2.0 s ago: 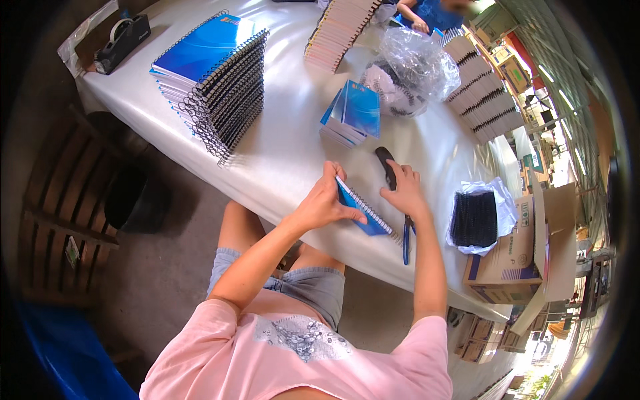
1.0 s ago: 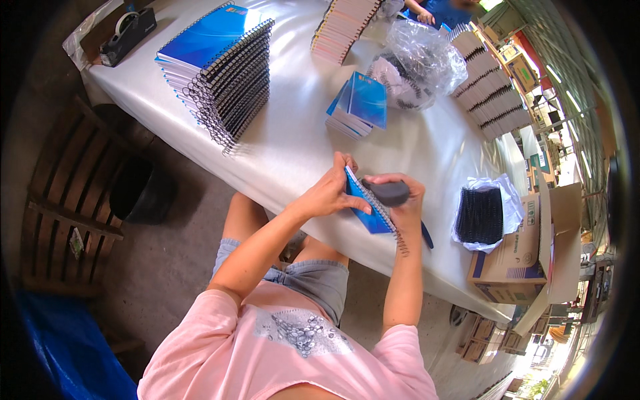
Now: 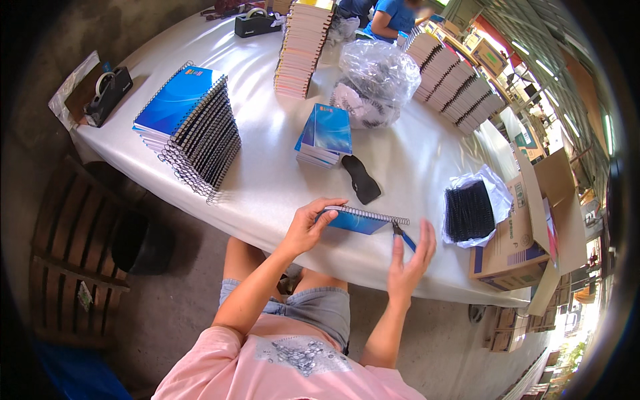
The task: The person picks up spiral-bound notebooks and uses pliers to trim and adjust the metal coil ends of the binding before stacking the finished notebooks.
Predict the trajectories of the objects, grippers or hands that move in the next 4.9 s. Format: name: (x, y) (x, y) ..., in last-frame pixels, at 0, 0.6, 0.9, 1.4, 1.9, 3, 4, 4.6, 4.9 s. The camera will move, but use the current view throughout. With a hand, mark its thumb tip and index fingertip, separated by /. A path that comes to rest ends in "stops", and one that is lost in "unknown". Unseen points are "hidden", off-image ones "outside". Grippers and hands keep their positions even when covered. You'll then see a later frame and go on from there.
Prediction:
blue spiral notebook: (356, 220) (338, 222) (339, 223) (338, 223) (340, 223) (341, 228) (347, 221) (356, 220) (358, 219)
left hand: (338, 214)/(341, 202) (327, 214)/(327, 204) (330, 216)/(328, 207) (331, 215)/(330, 204) (332, 217)/(329, 211) (334, 230)/(332, 228) (329, 230)/(329, 225) (336, 218)/(334, 204) (335, 216)/(332, 209)
right hand: (382, 238)/(407, 218) (340, 216)/(346, 207) (342, 215)/(346, 208) (342, 217)/(344, 206) (344, 219)/(347, 207) (342, 235)/(346, 224) (342, 229)/(341, 223) (401, 221)/(422, 202) (391, 247)/(406, 233)

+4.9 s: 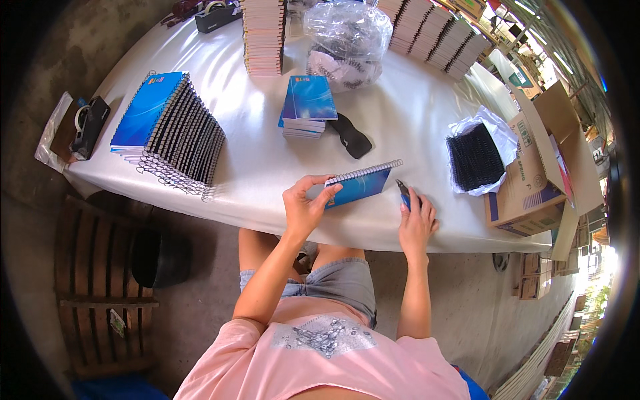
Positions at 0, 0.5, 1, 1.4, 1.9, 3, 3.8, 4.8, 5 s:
blue spiral notebook: (359, 186) (360, 181) (355, 176) (339, 190) (226, 110) (143, 108) stops
blue spiral notebook: hidden hidden hidden (309, 98) hidden (327, 101) (323, 186) (313, 184) (316, 182)
blue-handled pliers: (406, 197) (360, 212) (347, 220) (417, 203) (424, 208) stops
left hand: (335, 187)/(330, 181) (335, 193)/(332, 179) (331, 188)/(327, 174) (303, 169)/(296, 154) (115, 185)/(97, 167) (71, 210)/(68, 185) (356, 195)/(331, 174) (347, 192)/(327, 182) (348, 189)/(329, 177)
right hand: (401, 209)/(414, 191) (354, 225)/(357, 203) (360, 219)/(347, 207) (404, 203)/(417, 189) (278, 59)/(286, 46) (326, 92)/(349, 83) (445, 163)/(460, 150) (377, 188)/(365, 167) (365, 181)/(360, 173)

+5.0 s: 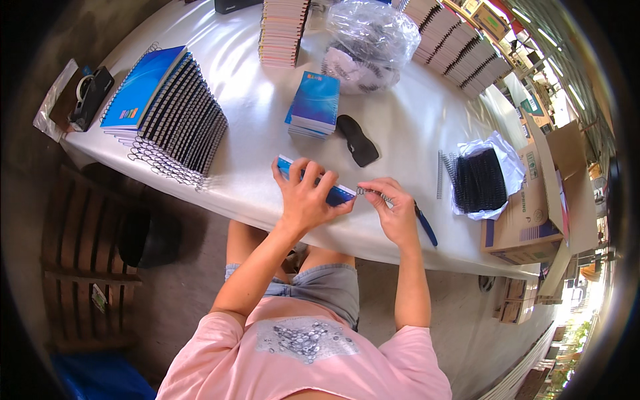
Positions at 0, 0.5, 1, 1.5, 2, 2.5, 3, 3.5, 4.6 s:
blue spiral notebook: (316, 182) (316, 180) (320, 177) (326, 184) (329, 183) (329, 185) (330, 184) (328, 184) (331, 190)
black rubber pad: (357, 140) (357, 140) (357, 140) (371, 130) (361, 179) (369, 172) (372, 171) (334, 160) (356, 175)
black spiral coil: (374, 195) (367, 204) (368, 195) (375, 207) (376, 213) (365, 203) (352, 193) (345, 191) (344, 186)
left hand: (348, 196)/(331, 181) (346, 199)/(332, 178) (348, 198)/(329, 173) (350, 201)/(323, 180) (351, 204)/(324, 178) (345, 201)/(319, 176) (338, 195)/(300, 153) (336, 195)/(293, 150) (321, 198)/(307, 190)
right hand: (368, 191)/(363, 182) (367, 195)/(356, 191) (364, 193)/(357, 183) (381, 149)/(380, 130) (364, 193)/(362, 185) (365, 183)/(358, 174) (354, 175)/(347, 162) (336, 165)/(328, 154) (364, 185)/(367, 160)

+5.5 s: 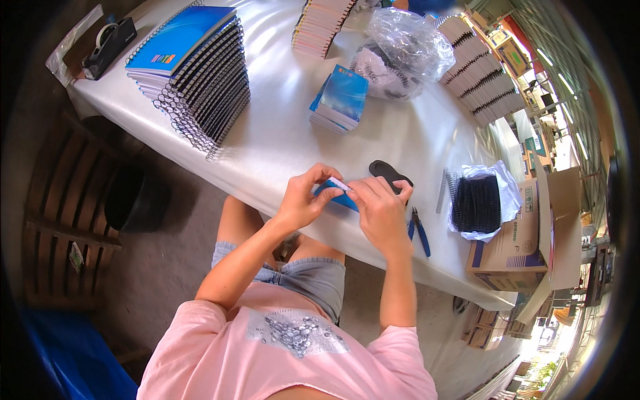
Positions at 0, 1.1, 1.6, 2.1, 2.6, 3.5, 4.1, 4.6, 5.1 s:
blue spiral notebook: (340, 194) (350, 203) (358, 191) (346, 185) (345, 184) (350, 188) (350, 190) (361, 190) (359, 171)
black rubber pad: (389, 174) (361, 185) (400, 171) hidden hidden hidden (393, 195) stops
blue-handled pliers: (417, 230) (417, 230) (417, 230) (417, 230) (417, 230) (417, 230) (417, 230) (415, 231) (364, 215)
black spiral coil: hidden (372, 215) (376, 188) (361, 178) (349, 169) (358, 182) (346, 176) (372, 182) (369, 169)
left hand: (339, 191)/(335, 177) (355, 208)/(327, 168) (340, 174)/(330, 155) (335, 170)/(331, 159) (335, 171)/(331, 161) (336, 180)/(334, 172) (337, 181)/(339, 167) stops
right hand: (356, 196)/(356, 186) (366, 184)/(360, 174) (404, 170)/(404, 157) (351, 177)/(353, 167) (350, 175)/(353, 153) (351, 190)/(348, 170) (358, 186)/(357, 170) (403, 231)/(420, 222) (349, 218)/(359, 197)

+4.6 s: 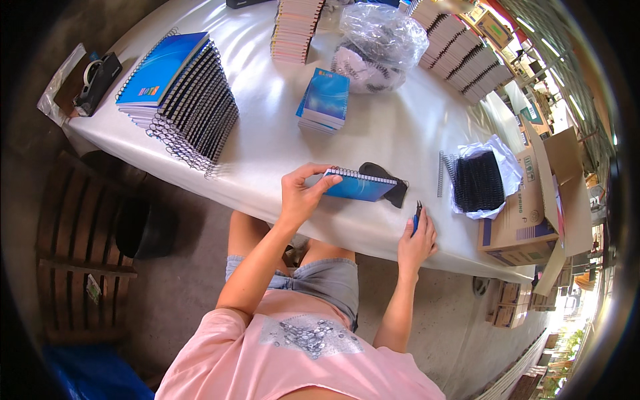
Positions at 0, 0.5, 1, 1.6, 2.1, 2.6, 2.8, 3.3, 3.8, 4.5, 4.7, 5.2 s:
blue spiral notebook: (358, 186) (351, 168) (339, 169) (312, 151) (145, 71) (162, 70) stops
blue spiral notebook: (326, 95) (326, 95) (326, 95) (326, 95) (326, 95) (326, 95) (326, 95) (342, 96) (332, 169) (317, 169) (323, 166) (322, 167)
blue-handled pliers: (417, 219) (355, 208) (374, 207) (426, 227) stops
black spiral coil: (366, 177) (359, 165) (348, 155) (306, 116) hidden hidden hidden hidden hidden hidden hidden hidden
black spiral coil: hidden hidden hidden hidden hidden hidden hidden hidden hidden (386, 188) (387, 188) (370, 186)
left hand: (335, 179)/(331, 168) (332, 181)/(331, 170) (317, 169)/(312, 157) (227, 154)/(220, 135) (116, 114)/(106, 99) (150, 104)/(137, 86) (144, 104)/(130, 83) (104, 124)/(80, 118) (355, 187)/(345, 150) (346, 184)/(328, 164) (349, 183)/(334, 161) (350, 185)/(333, 161)
right hand: (407, 221)/(422, 209) (346, 214)/(352, 193) (370, 215)/(374, 192) (353, 149)/(370, 116) (140, 23)/(118, 21) (206, 37)/(206, 31) (212, 35)/(223, 24) (343, 111)/(363, 106) (354, 189)/(363, 156) (378, 184)/(372, 171) (376, 183)/(372, 170) (371, 192)/(370, 178)

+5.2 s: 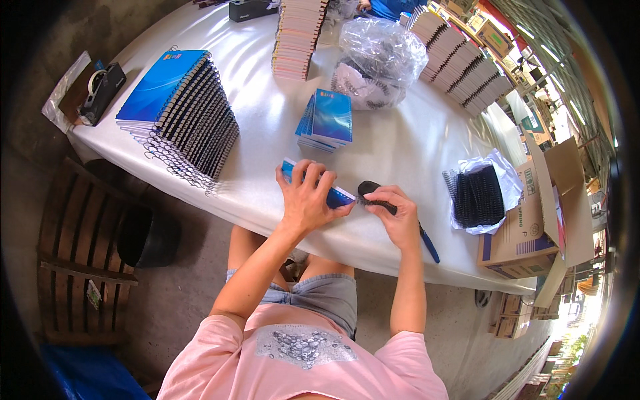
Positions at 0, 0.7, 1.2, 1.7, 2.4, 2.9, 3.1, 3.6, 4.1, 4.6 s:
blue spiral notebook: (320, 186) (327, 192) (328, 195) (328, 196) (330, 196) (328, 196) (328, 195) (330, 192) (334, 180) (336, 169)
black rubber pad: (375, 196) (378, 199) (361, 190) (372, 183) (355, 172) (336, 180) (331, 170) (375, 175) stops
blue-handled pliers: (428, 243) (428, 243) (428, 243) (428, 243) (428, 243) (428, 243) (428, 243) (428, 243) (360, 227) (330, 235)
black spiral coil: (368, 204) (374, 219) (372, 221) (365, 214) (350, 203) (344, 202) (338, 197) (341, 180) (341, 176) (346, 168)
left hand: (349, 202)/(332, 179) (347, 205)/(319, 183) (347, 210)/(319, 181) (344, 212)/(322, 182) (341, 207)/(307, 161) (340, 208)/(302, 159) (338, 210)/(303, 161) (317, 177)/(295, 150) (328, 186)/(280, 144) (313, 188)/(286, 162)
right hand: (369, 209)/(368, 196) (379, 203)/(376, 183) (365, 202)/(361, 190) (369, 188)/(360, 177) (351, 180)/(341, 168) (341, 173)/(334, 163) (335, 172)/(329, 163) (404, 238)/(426, 220) (358, 229)/(366, 204) (341, 225)/(327, 206)

